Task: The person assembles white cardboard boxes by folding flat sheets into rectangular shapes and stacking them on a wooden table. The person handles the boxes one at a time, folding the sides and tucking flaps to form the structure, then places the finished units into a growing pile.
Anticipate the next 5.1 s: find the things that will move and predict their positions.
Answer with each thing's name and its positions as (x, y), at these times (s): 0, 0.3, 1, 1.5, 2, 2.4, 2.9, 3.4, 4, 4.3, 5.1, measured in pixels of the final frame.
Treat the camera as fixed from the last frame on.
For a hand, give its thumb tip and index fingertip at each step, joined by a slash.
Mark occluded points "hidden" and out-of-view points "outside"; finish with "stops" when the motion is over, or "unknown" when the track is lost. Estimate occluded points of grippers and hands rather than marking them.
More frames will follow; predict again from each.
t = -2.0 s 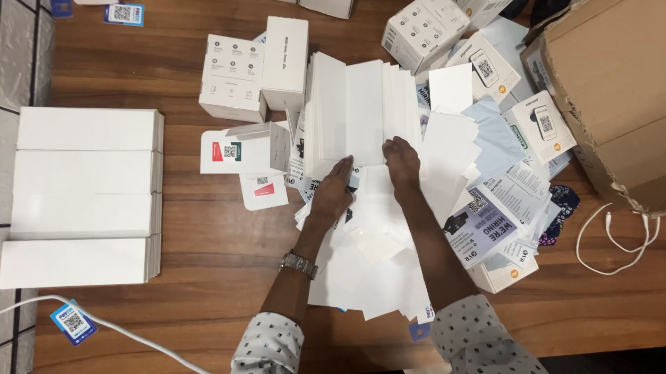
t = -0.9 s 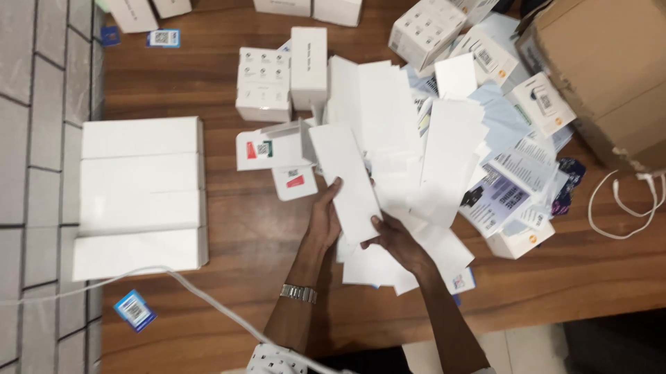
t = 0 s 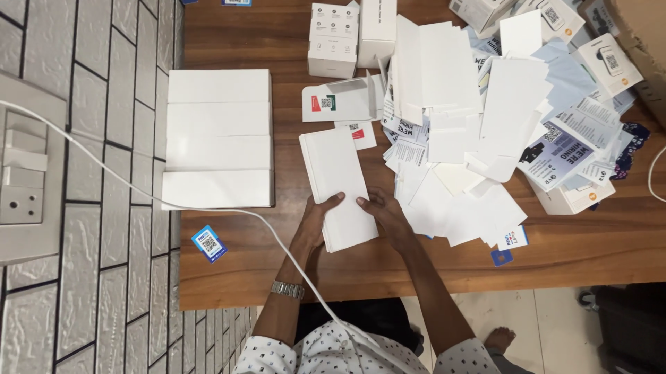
bundle of long white sheets: (338, 189) (340, 195) (344, 187) (346, 185) (343, 186) (345, 183) (349, 177) (345, 175) (353, 175) (354, 177) (306, 153)
left hand: (341, 196)/(344, 190) (334, 195)/(340, 192) (334, 185)/(343, 186) (330, 185)/(337, 185) (329, 183)/(338, 188) (335, 179)/(339, 183) (343, 182)/(339, 170) (319, 178)/(318, 153) (314, 166)/(317, 150) (313, 171)/(321, 164) (249, 159)/(247, 123)
right hand: (359, 199)/(360, 191) (355, 202)/(354, 194) (357, 194)/(353, 189) (367, 186)/(362, 184) (355, 191)/(352, 190) (352, 192)/(351, 189) (356, 184)/(359, 171) (375, 189)/(362, 171) (398, 188)/(389, 170) (395, 188)/(388, 170) (351, 170)/(349, 142)

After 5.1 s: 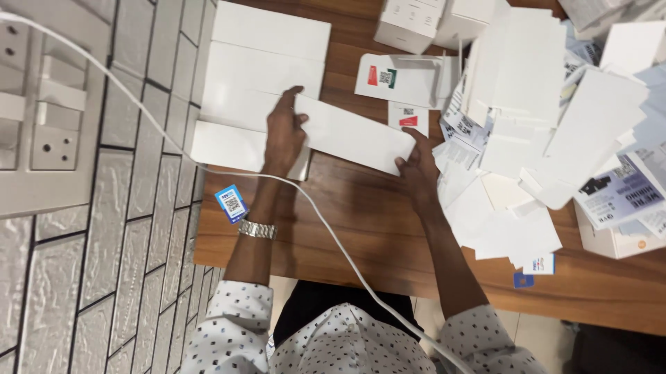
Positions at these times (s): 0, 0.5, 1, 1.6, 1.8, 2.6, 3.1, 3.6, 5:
bundle of long white sheets: (354, 135) (296, 111) (284, 105) (251, 105) (250, 105) (258, 111) stops
thin bundle of long white sheets: (588, 131) (588, 131) (588, 131) (588, 131) (588, 131) (588, 131) (588, 131) (578, 124) (513, 162)
left hand: (293, 131)/(300, 90) (261, 126)/(254, 99) (261, 127)/(249, 103) (260, 128)/(247, 104) (260, 129)/(247, 105) (274, 133)/(266, 110) (415, 148)/(417, 123) (495, 194)/(516, 161) (522, 172)/(522, 160)
right hand: (400, 166)/(406, 135) (339, 126)/(339, 97) (330, 120)/(339, 88) (298, 116)/(309, 103) (302, 116)/(309, 100) (381, 177)/(378, 166) (512, 179)/(511, 167) (568, 135)/(643, 134) (581, 172)/(571, 159)

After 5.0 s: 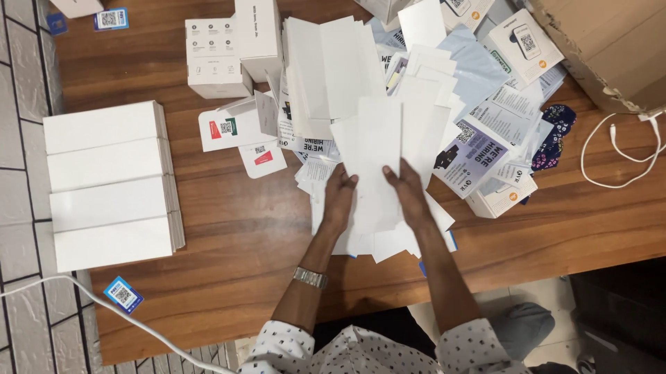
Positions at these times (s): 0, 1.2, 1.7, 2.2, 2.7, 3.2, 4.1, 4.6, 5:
thin bundle of long white sheets: (377, 161) (306, 189) (292, 201) (300, 194) (309, 207) (312, 210) (268, 216) (247, 223) (245, 224)
left hand: (358, 178)/(357, 166) (280, 206)/(283, 194) (267, 213)/(270, 203) (286, 211)/(282, 199) (301, 217)/(295, 207) (304, 217)/(297, 209) (250, 229)/(251, 219) (241, 234)/(241, 222) (237, 234)/(237, 222)
right hand: (384, 167)/(380, 155) (301, 206)/(302, 192) (298, 209)/(299, 204) (305, 212)/(311, 191) (400, 170)/(420, 154) (416, 161)/(428, 157) (279, 243)/(286, 223) (287, 225)/(288, 198) (279, 212)/(276, 207)

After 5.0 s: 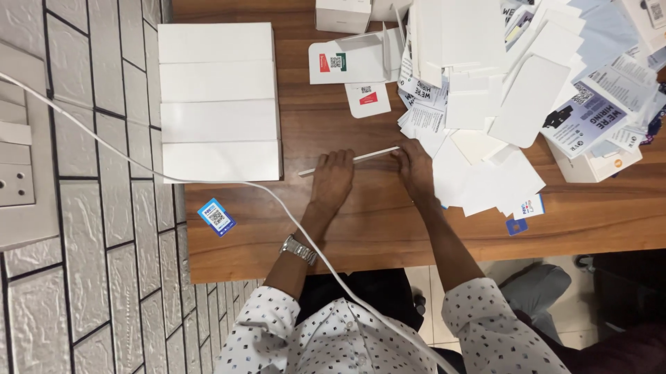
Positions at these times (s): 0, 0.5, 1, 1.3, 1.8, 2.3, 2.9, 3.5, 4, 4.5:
thin bundle of long white sheets: (350, 160) (350, 158) (351, 156) (313, 130) (260, 110) (204, 115) (194, 113) stops
left hand: (346, 167)/(348, 155) (308, 164)/(305, 155) (295, 156)/(293, 135) (249, 128)/(247, 96) (215, 137)/(189, 113) (220, 144)/(194, 123) (215, 147)/(196, 124) stops
right hand: (397, 149)/(395, 145) (396, 157)/(389, 145) (392, 161)/(394, 133) (355, 141)/(353, 119) (307, 110)/(310, 89) (258, 113)/(269, 92) (238, 122)/(253, 105) (205, 107)/(189, 83) (202, 109)/(173, 89) (283, 126)/(271, 108)

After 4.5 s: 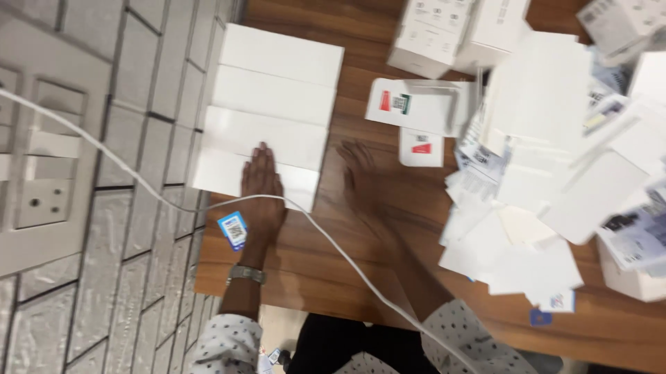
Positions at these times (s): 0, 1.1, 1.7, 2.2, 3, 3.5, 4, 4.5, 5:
white card with rounded corners: (589, 195) (562, 193) (648, 222) (575, 204) (426, 194) (407, 199) stops
bundle of long off-white sheets: hidden (531, 91) (531, 91) (531, 91) (531, 91) (529, 87) (523, 84) (522, 119) (493, 183)
left hand: (276, 176)/(266, 149) (468, 256)/(480, 230) (512, 242)/(519, 216) (531, 200)/(531, 187) (423, 200)/(419, 178) (425, 199)/(421, 177) (423, 200)/(418, 177) (421, 198)/(418, 174) (438, 207)/(434, 183)
right hand: (347, 169)/(339, 149) (560, 229)/(605, 223) outside (601, 240)/(605, 225) (559, 148)/(583, 134) (523, 131)/(564, 125) (531, 117)/(553, 111) (540, 157)/(553, 150) (530, 235)/(521, 224)

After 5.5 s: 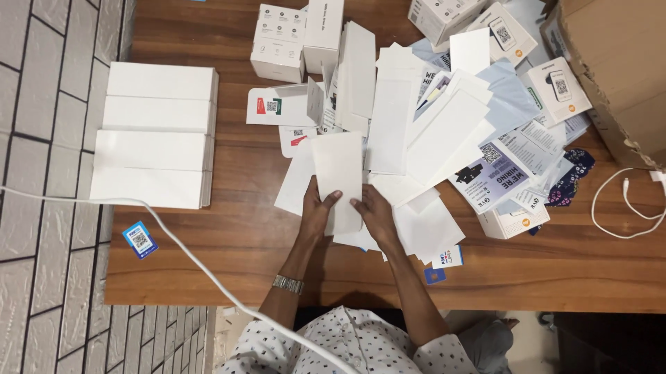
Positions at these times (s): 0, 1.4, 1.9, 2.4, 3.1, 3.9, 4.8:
bundle of long off-white sheets: (339, 182) (321, 188) (328, 188) (329, 187) (332, 187) (332, 196) (325, 181)
left hand: (341, 192)/(332, 174) (322, 206)/(324, 196) (314, 204)/(318, 195) (312, 195)/(321, 191) (320, 203)/(320, 195) (311, 196)/(317, 199) (313, 190)/(307, 175)
right hand: (351, 201)/(353, 188) (335, 197)/(339, 185) (339, 195)/(344, 187) (341, 199)/(343, 189) (344, 202)/(347, 194) (339, 209)/(343, 200) (328, 193)/(330, 182)

